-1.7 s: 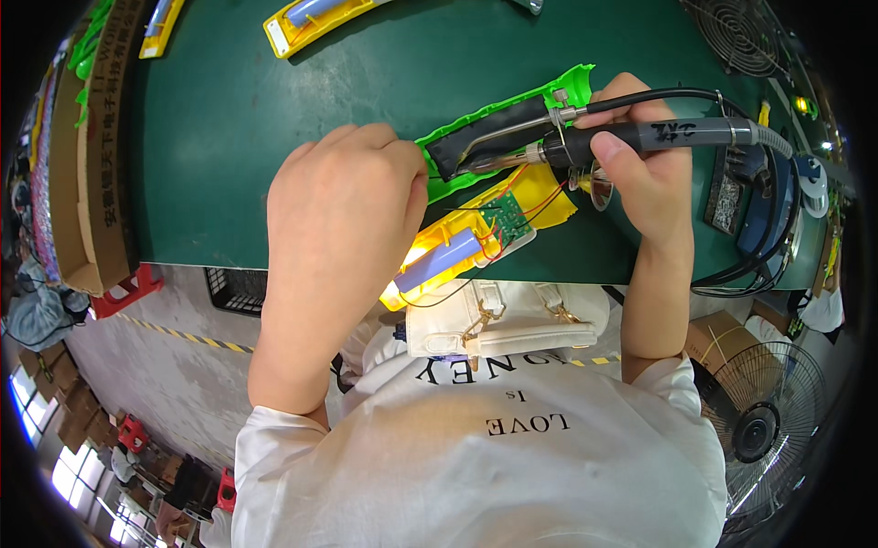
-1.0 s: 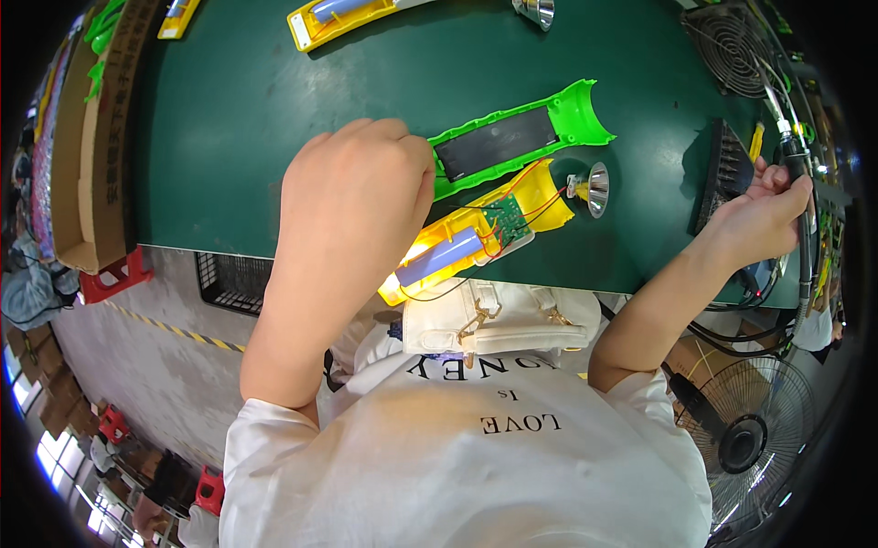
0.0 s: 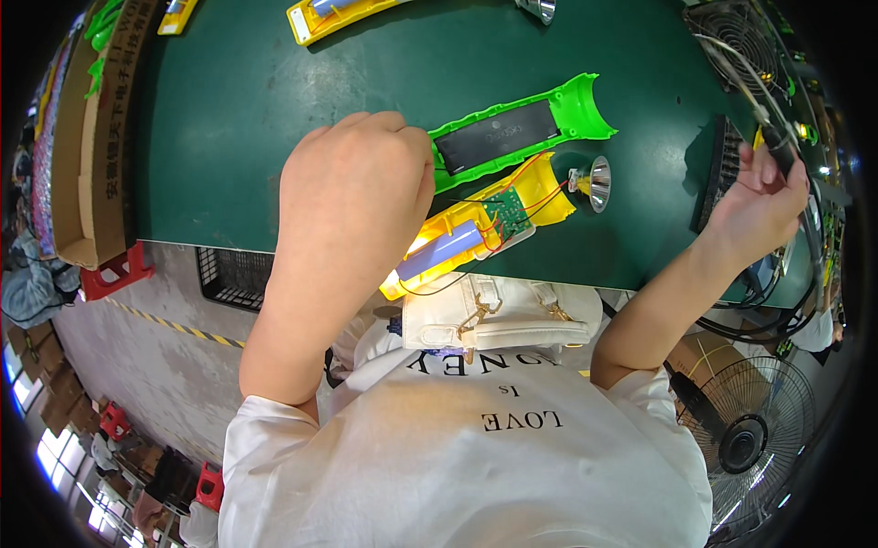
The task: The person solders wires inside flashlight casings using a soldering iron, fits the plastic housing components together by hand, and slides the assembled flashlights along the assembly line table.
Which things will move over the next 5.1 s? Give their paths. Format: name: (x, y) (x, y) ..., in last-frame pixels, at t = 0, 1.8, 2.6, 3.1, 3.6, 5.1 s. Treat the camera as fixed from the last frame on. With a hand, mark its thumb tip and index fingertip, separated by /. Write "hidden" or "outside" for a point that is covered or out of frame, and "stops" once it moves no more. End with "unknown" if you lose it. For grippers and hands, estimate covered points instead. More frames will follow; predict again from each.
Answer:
soldering iron: (777, 140) (598, 141) (638, 131) (674, 100) (632, 93) (658, 171)
left hand: (406, 168)/(408, 165) (407, 166)/(408, 164) (406, 166)/(408, 161) (407, 164)/(406, 158) (496, 182)/(493, 167) (486, 171)/(491, 160)
right hand: (795, 161)/(775, 147) (598, 131)/(595, 112) (658, 114)/(644, 99) (709, 106)/(679, 90) (654, 89)/(632, 77) (667, 190)/(670, 154)

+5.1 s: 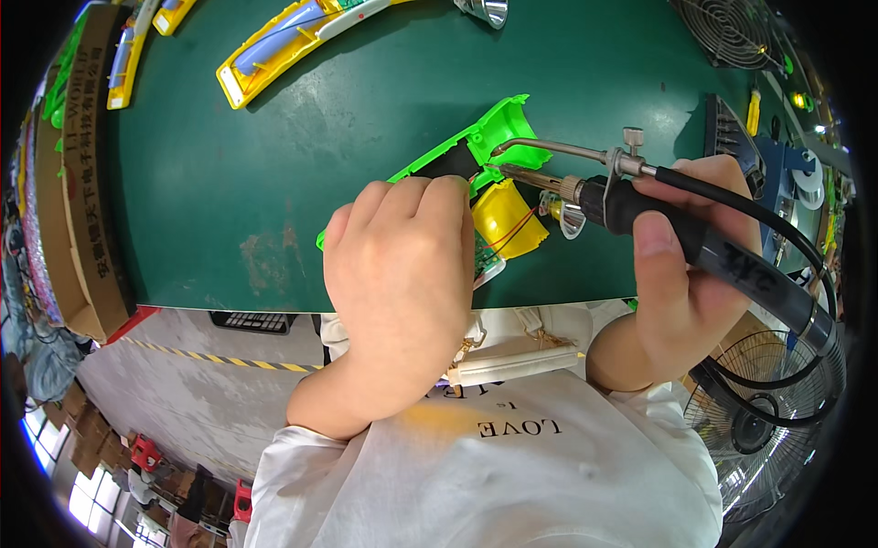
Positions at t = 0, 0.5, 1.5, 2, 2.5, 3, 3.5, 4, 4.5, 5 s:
soldering iron: (631, 208) (604, 201) (599, 192) (689, 166) (708, 136) (718, 142) (706, 144) (702, 152) (666, 251) (664, 255)
green flashlight cover with solar panel: (450, 159) (452, 159) (451, 155) (452, 155) (453, 156) (444, 172) (435, 196) (433, 250) hidden hidden
yellow flashlight body with battery and reflector: (491, 240) (491, 240) (491, 240) (491, 240) (491, 240) (491, 240) (491, 240) (459, 202) outside outside
left hand: (448, 210)/(451, 199) (445, 207)/(444, 198) (444, 204)/(440, 195) (443, 203)/(439, 194) (447, 200)/(442, 213) (391, 188)/(383, 151) (371, 236)/(371, 213) (439, 295)/(414, 234) outside unknown
right hand: (641, 233)/(646, 184) (600, 216)/(608, 174) (597, 207)/(602, 163) (726, 166)/(708, 137) (728, 147)/(719, 138) (736, 152)/(729, 143) (721, 149)/(719, 141) (705, 152)/(709, 146) (671, 260)/(677, 246) (658, 260)/(665, 250)

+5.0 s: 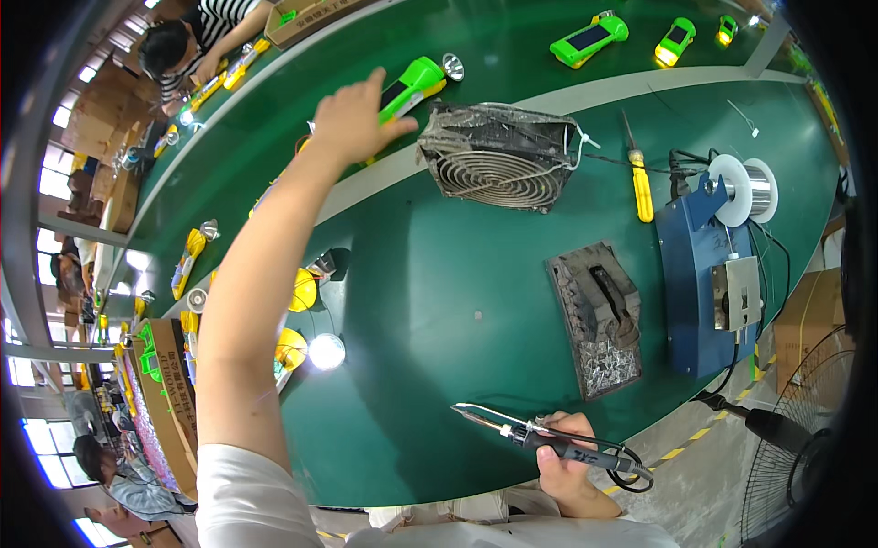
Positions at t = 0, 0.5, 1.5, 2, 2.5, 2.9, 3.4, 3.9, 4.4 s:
soldering iron: (546, 440) (547, 427) (569, 405) (580, 394) (580, 392) (578, 391) (593, 373) (598, 370) (588, 381)
green flashlight cover with solar panel: (401, 92) (380, 119) stops
yellow flashlight body with battery and reflector: (418, 99) (394, 127) stops
yellow flashlight body with battery and reflector: (289, 174) (297, 164) (377, 478) (383, 461) (381, 465) (379, 463) (373, 454) (371, 447) (371, 447)
left hand: (406, 122)/(375, 77) (284, 201)/(266, 178) (368, 503)/(357, 487) (372, 471)/(365, 464) (364, 478)/(353, 467) (366, 472)/(359, 465) (359, 443)/(355, 426) (152, 391)/(145, 382) (183, 394)/(180, 406)
right hand: (533, 449)/(550, 433) (544, 431)/(550, 417) unknown

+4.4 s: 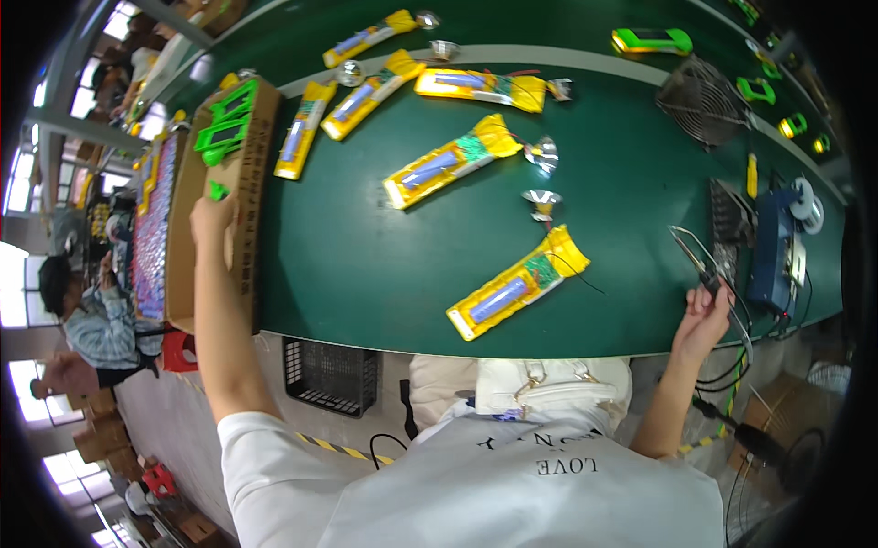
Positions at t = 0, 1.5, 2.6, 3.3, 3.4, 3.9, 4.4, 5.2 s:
soldering iron: (711, 281) (711, 287) (655, 198) (658, 295) (661, 304) (690, 291) (667, 286) (642, 294)
yellow flashlight body with battery and reflector: (519, 285) (519, 285) (514, 308) (543, 330) (543, 330) (542, 326) stops
green flashlight cover with solar panel: (217, 190) (545, 240) (509, 243) (550, 278) (550, 278) (548, 271) (577, 280) (578, 280)
left hand: (234, 191)/(217, 209) (571, 302)/(588, 288) (473, 275)/(468, 270) (518, 317)/(516, 311) (516, 314)/(514, 308) (507, 290)/(506, 282) (520, 293)/(520, 282) (522, 290)/(524, 284)
right hand: (726, 289)/(718, 274) (723, 293)/(719, 282) (672, 194)/(654, 181) (655, 308)/(672, 296) (656, 323)/(671, 307) (707, 309)/(703, 281) (684, 284)/(676, 270) (643, 295)/(642, 280)

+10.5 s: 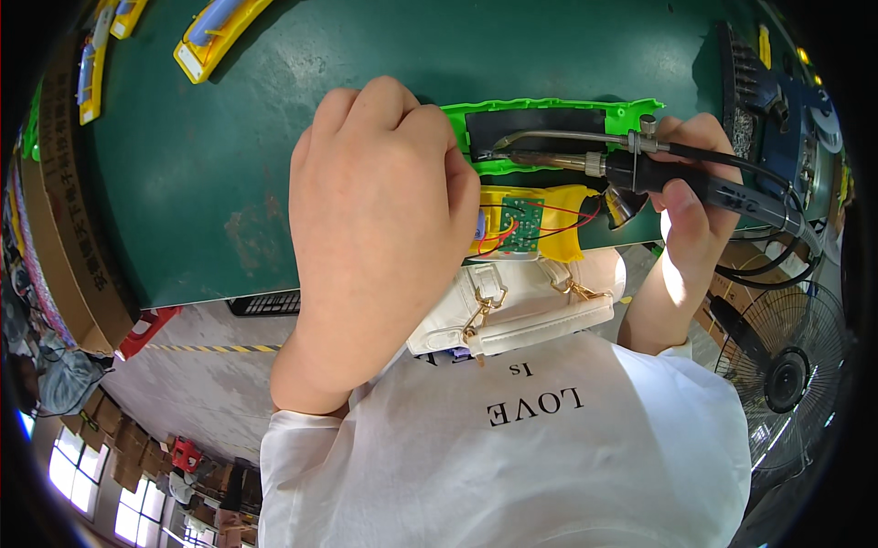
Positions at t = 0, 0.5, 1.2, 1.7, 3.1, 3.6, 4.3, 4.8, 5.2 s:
soldering iron: (648, 173) (653, 170) (703, 142) (668, 123) (702, 142) (666, 129) (744, 201) (698, 187) (692, 184)
green flashlight cover with solar panel: hidden (539, 131) (539, 137) (566, 116) (565, 119) (580, 106) (490, 127) stops
right hand: (665, 193)/(663, 129) (676, 188)/(673, 125) (734, 166)/(713, 123) (696, 129)/(677, 106) (731, 155)/(709, 124) (709, 140)/(675, 106) (776, 219)/(761, 176) (711, 208)/(704, 160) (708, 201)/(702, 159)

